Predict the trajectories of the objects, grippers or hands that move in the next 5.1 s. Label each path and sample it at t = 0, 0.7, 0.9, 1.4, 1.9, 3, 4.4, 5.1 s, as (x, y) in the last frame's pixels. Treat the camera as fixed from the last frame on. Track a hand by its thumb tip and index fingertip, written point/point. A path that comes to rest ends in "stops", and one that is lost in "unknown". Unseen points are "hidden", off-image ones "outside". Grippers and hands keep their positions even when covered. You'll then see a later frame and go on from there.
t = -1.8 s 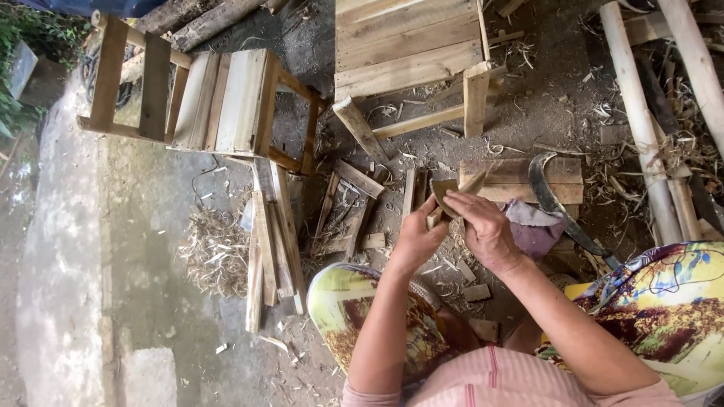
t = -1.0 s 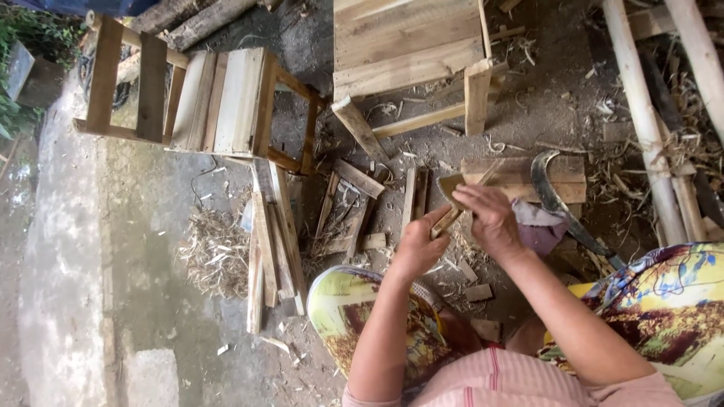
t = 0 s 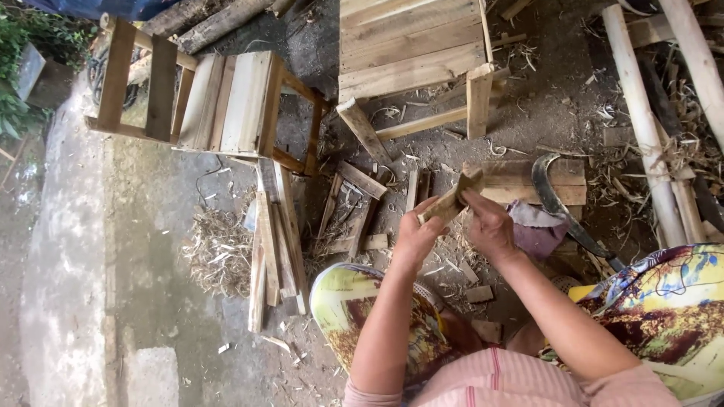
short flat wooden slat: (450, 201) (458, 199) (471, 177) (510, 148) (476, 191) (463, 188) (441, 194) (443, 196)
folded piece of sandpaper: (466, 185) (532, 176) (550, 161) (533, 155) (490, 191) (489, 168) (470, 173) (476, 169)
left hand: (441, 223)/(437, 199) (434, 220)/(434, 190) (430, 212)/(429, 180) (472, 219)/(467, 183) (478, 155)/(475, 139) (453, 195)/(455, 187) (428, 200)/(417, 192) (427, 199)/(415, 191)
right hand: (479, 210)/(463, 196) (527, 184)/(524, 177) (550, 172)/(547, 173) (522, 167)/(527, 156) (491, 206)/(483, 201) (494, 188)/(479, 171) (474, 200)/(459, 180) (477, 191)/(465, 175)

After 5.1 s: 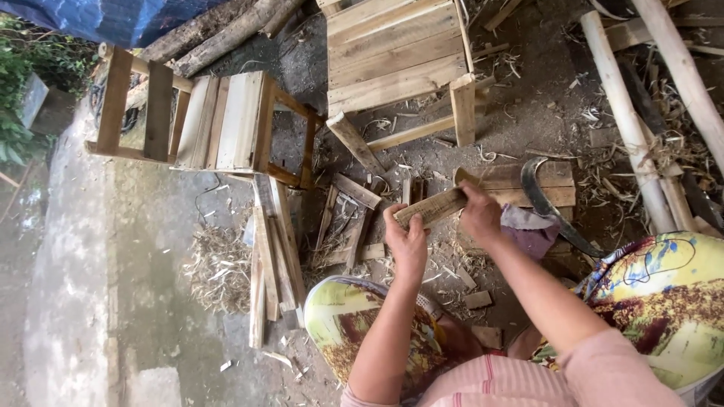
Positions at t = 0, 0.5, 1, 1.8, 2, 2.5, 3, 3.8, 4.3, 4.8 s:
short flat wooden slat: (434, 207) (431, 207) (444, 205) (447, 215) (449, 212) (441, 217) (445, 209) (442, 199) (438, 198) (433, 200)
folded piece of sandpaper: (466, 179) (464, 199) (485, 180) (481, 177) (486, 171) (469, 179) (490, 178) (464, 183) (460, 182) (482, 174)
left hand: (418, 211)/(407, 203) (412, 213)/(401, 206) (428, 220)/(426, 204) (429, 235)/(436, 219) (428, 234)/(434, 219) (427, 233)/(432, 217) (424, 225)/(412, 203) (425, 201)/(406, 203) (411, 199)/(397, 207) (407, 202)/(394, 211)
right hand: (468, 201)/(456, 185) (470, 219)/(460, 205) (495, 204)/(483, 188) (487, 196)/(474, 184) (490, 189)/(479, 179) (479, 199)/(465, 186) (497, 195)/(485, 188) (475, 206)/(458, 191) (474, 206)/(457, 191) (482, 197)/(469, 181)

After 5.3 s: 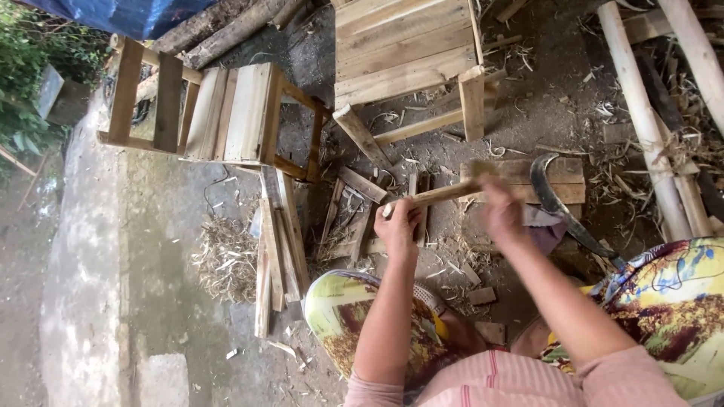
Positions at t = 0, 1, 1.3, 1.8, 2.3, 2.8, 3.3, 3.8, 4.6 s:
folded piece of sandpaper: (482, 171) (464, 181) (490, 177) (447, 183) (483, 168) (492, 175) (483, 188) (486, 181) (467, 173)
left hand: (411, 196)/(398, 204) (420, 203)/(417, 204) (417, 207)/(415, 204) (419, 202)/(415, 196) (430, 212)/(425, 197) (423, 209)/(420, 197) stops
right hand: (490, 194)/(476, 178) (476, 206)/(463, 193) (489, 199)/(485, 188) (459, 203)/(441, 193) (492, 185)/(476, 175) (495, 191)/(485, 179) (481, 205)/(473, 192) (485, 200)/(474, 190) (466, 189)/(454, 180)

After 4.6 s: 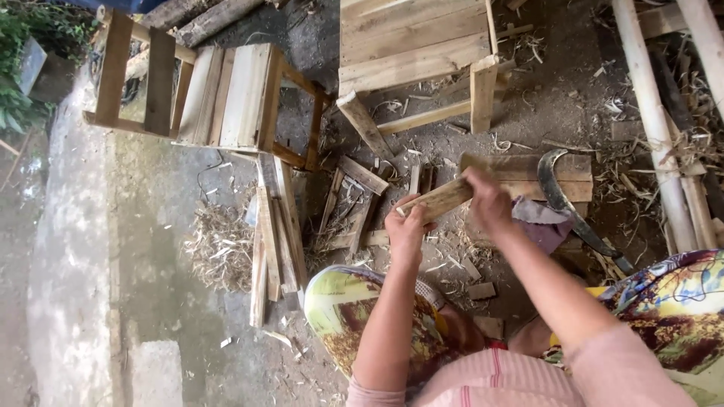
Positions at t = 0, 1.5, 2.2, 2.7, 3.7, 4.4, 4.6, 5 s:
short flat wooden slat: (442, 198) (456, 195) (454, 199) (445, 195) (455, 197) (464, 200) stops
folded piece of sandpaper: (472, 166) (448, 201) (460, 175) (461, 176) (481, 164) (502, 165) (499, 167) (511, 170)
left hand: (424, 202)/(418, 194) (390, 191)/(418, 185) (424, 189)/(431, 194) (427, 191)/(425, 187) (446, 202)/(443, 194) (456, 215)/(461, 204) (456, 218)/(464, 208) (446, 207)/(446, 202)
right hand: (470, 183)/(457, 174) (461, 230)/(438, 213) (470, 201)/(450, 185) (471, 194)/(453, 184) (488, 180)/(474, 171) (509, 187)/(491, 176) (504, 184)/(489, 176) (515, 191)/(504, 182)

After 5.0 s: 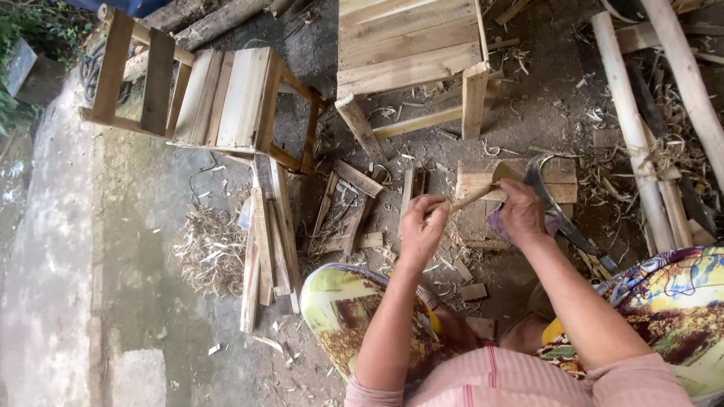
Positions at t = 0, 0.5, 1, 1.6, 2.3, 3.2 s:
short flat wooden slat: (464, 201) (458, 208) (457, 208) (448, 195) (458, 208) (254, 268)
folded piece of sandpaper: (506, 174) (489, 191) (495, 182) (449, 177) (503, 169) (495, 175)
left hand: (446, 205)/(446, 201) (455, 231)/(447, 191) (448, 228)/(417, 177) (442, 216)/(433, 192) (444, 230)/(445, 213) (233, 335)/(226, 319)
right hand: (510, 194)/(499, 185) (495, 211)/(478, 198) (497, 201)/(483, 187) (464, 202)/(443, 190) (502, 187)/(489, 176) (504, 198)/(491, 186)

